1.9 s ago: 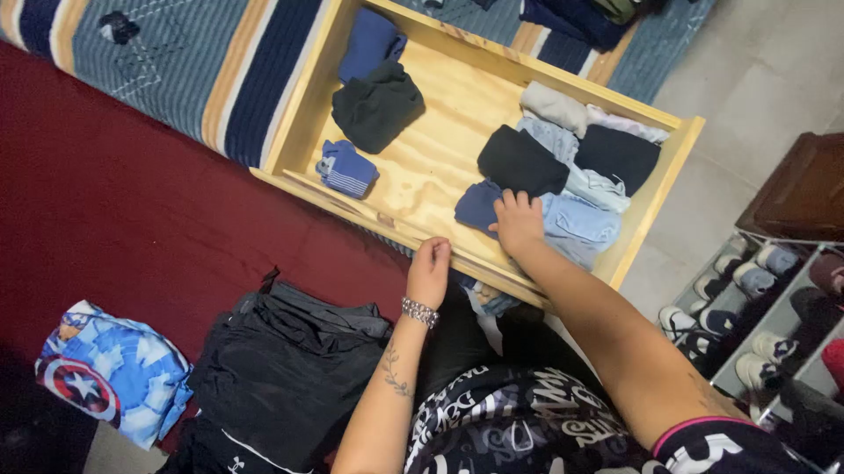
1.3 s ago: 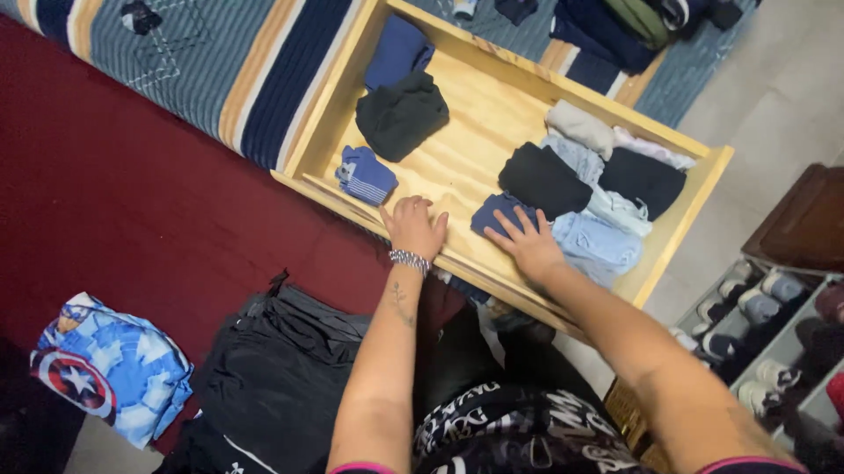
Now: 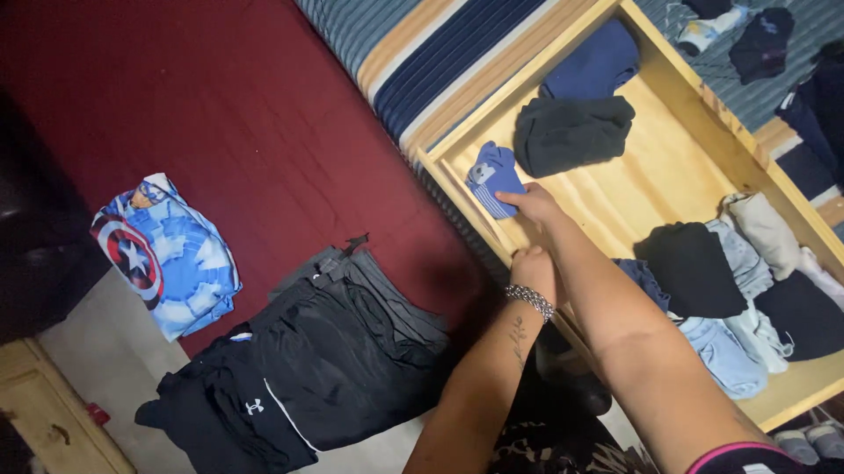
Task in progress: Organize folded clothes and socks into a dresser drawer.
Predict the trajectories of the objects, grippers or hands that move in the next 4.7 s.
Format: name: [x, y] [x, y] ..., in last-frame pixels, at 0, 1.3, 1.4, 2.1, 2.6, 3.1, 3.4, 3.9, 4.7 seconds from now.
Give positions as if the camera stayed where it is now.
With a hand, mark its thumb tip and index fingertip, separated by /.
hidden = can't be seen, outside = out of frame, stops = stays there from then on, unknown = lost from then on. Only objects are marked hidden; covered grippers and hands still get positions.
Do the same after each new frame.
blue striped socks: [494, 180] outside outside [803, 281] [736, 256] [720, 255] [689, 259] [718, 263] [738, 276]
small navy garment: [642, 280] [642, 280] [642, 280] [626, 316] [611, 305] stops
left hand: [556, 267]/[552, 273] [710, 286]/[744, 282] [729, 306]/[746, 277] [641, 325]/[631, 295] [596, 344]/[614, 330] [585, 305]/[592, 291] [634, 323]/[655, 286] [643, 329]/[651, 287] [572, 267]/[542, 250]
right hand: [496, 194]/[511, 189] [719, 345]/[784, 317] [740, 329]/[762, 313] [753, 261]/[783, 254] [707, 247]/[731, 231] [689, 257]/[699, 237] [688, 260]/[683, 244] [694, 274]/[692, 263] [558, 168]/[606, 100]

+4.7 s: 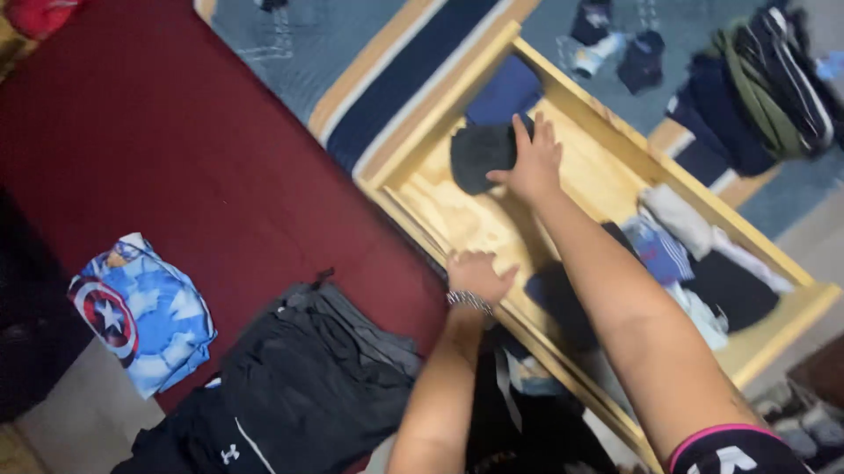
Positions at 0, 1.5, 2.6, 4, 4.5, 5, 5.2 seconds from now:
dark charcoal garment: [488, 154] [824, 419] [748, 376] [709, 435] [732, 469] outside outside
left hand: [515, 265]/[490, 254] [596, 342]/[611, 341] [493, 234]/[490, 221] [629, 312]/[700, 280] [631, 346]/[662, 270] [663, 434]/[674, 310] [671, 437]/[689, 313]
right hand: [490, 177]/[519, 114] outside outside [711, 340]/[729, 316] [741, 333]/[677, 327] [684, 353]/[699, 322] [742, 336]/[679, 310]

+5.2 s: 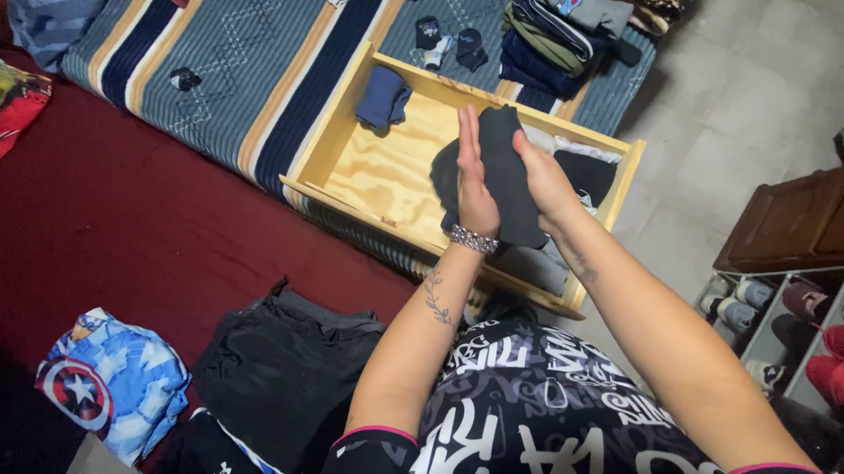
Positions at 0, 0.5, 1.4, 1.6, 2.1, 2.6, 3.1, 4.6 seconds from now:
dark charcoal garment: [508, 178] [514, 193] [530, 186] [517, 202] [486, 190] [474, 261] [467, 268] [477, 271]
left hand: [460, 163]/[460, 109] [481, 166]/[471, 127] [492, 161]/[483, 112] [505, 168]/[477, 142] [472, 162]/[466, 154] [452, 222]/[456, 216] [456, 258]/[469, 248] [419, 214]/[412, 218]
right hand: [520, 136]/[494, 147] [506, 161]/[519, 151] [553, 133]/[514, 142] [538, 150]/[518, 156] [485, 183]/[487, 161] [462, 262]/[461, 235] [463, 273]/[462, 252] [461, 200]/[470, 178]

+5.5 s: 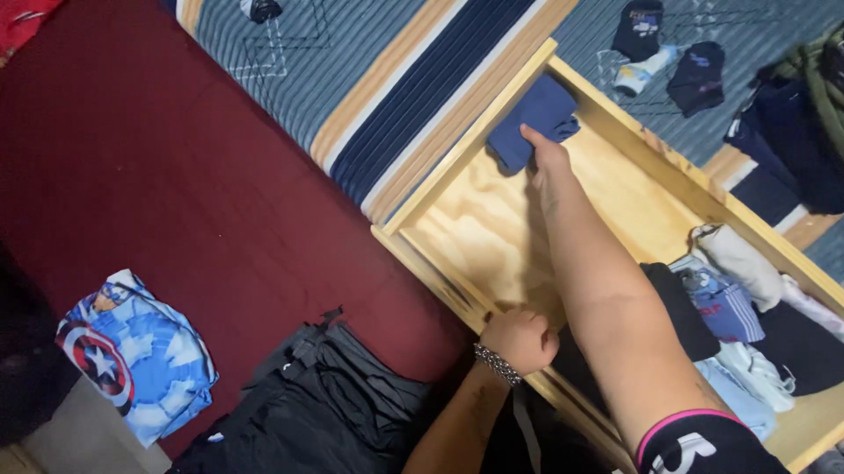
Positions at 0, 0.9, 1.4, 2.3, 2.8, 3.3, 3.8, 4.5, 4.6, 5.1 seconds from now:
blue striped socks: [723, 305] [723, 305] [723, 305] [723, 305] [723, 305] [704, 279] [719, 294] stops
blue folded garment: [533, 124] outside [745, 283] [640, 285] [653, 286] [658, 297] stops
black garment with white drawstring: [679, 309] [699, 322] [664, 317] [517, 279] [523, 274] [523, 274] [523, 274] [497, 265] [504, 273] [646, 444]
left hand: [551, 333]/[538, 336] [675, 290]/[703, 277] [647, 296]/[652, 291] [563, 291]/[579, 271] [631, 322]/[665, 306] [649, 345]/[662, 304] [623, 355]/[630, 315] [478, 308]/[464, 285] [479, 310]/[467, 286] [564, 344]/[601, 325]
right hand: [523, 124]/[527, 125] outside/[831, 444] [740, 291]/[718, 270] [638, 315]/[651, 285] [657, 314]/[672, 300] [683, 294]/[694, 265] [687, 301]/[726, 269] [517, 253]/[512, 255] [522, 261]/[516, 252] outside

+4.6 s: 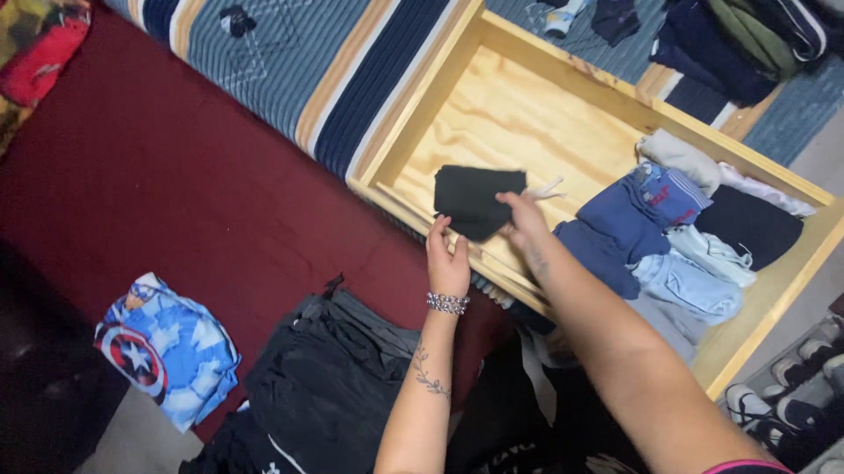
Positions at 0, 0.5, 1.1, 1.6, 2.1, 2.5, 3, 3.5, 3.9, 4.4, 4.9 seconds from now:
black garment with white drawstring: [477, 200] [584, 265] [786, 400] [734, 368] [709, 348] [601, 324] [523, 224] [505, 241] [498, 233] [523, 237] [523, 237]
left hand: [462, 239]/[448, 220] [528, 235]/[563, 222] [712, 347]/[657, 260] [640, 296]/[656, 235] [655, 309]/[622, 253] [551, 292]/[568, 274] [486, 249]/[462, 227] [473, 249]/[464, 227] [481, 253]/[469, 227] [501, 234]/[468, 221] outside
right hand: [497, 197]/[493, 194] [632, 335]/[637, 305] [778, 360]/[774, 283] [740, 309]/[736, 268] [718, 327]/[691, 288] [615, 322]/[598, 282] [521, 229]/[529, 186] [503, 248]/[501, 207] [492, 262]/[501, 221] [656, 306]/[661, 264] outside

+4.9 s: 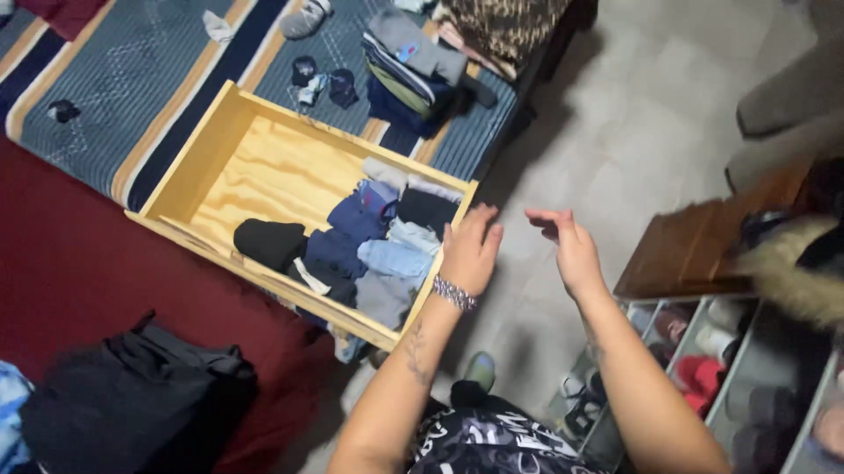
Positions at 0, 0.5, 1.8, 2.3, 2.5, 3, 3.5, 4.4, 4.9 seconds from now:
gray garment with blue print: [415, 46] [415, 46] [391, 13] outside outside [310, 75] [313, 106] [320, 110] [343, 115]
left hand: [493, 224]/[488, 207] [399, 218]/[411, 216] [414, 87]/[394, 95] [324, 16]/[308, 23] [321, 13]/[304, 13] [314, 185]/[314, 146] [317, 183]/[305, 146] [327, 177]/[315, 149] [331, 191]/[319, 160]
right hand: [566, 208]/[531, 210] [494, 168]/[485, 171] [389, 47]/[378, 55] outside outside [343, 113]/[318, 109] [316, 133]/[309, 132] [332, 140]/[326, 131] [321, 133]/[315, 130]

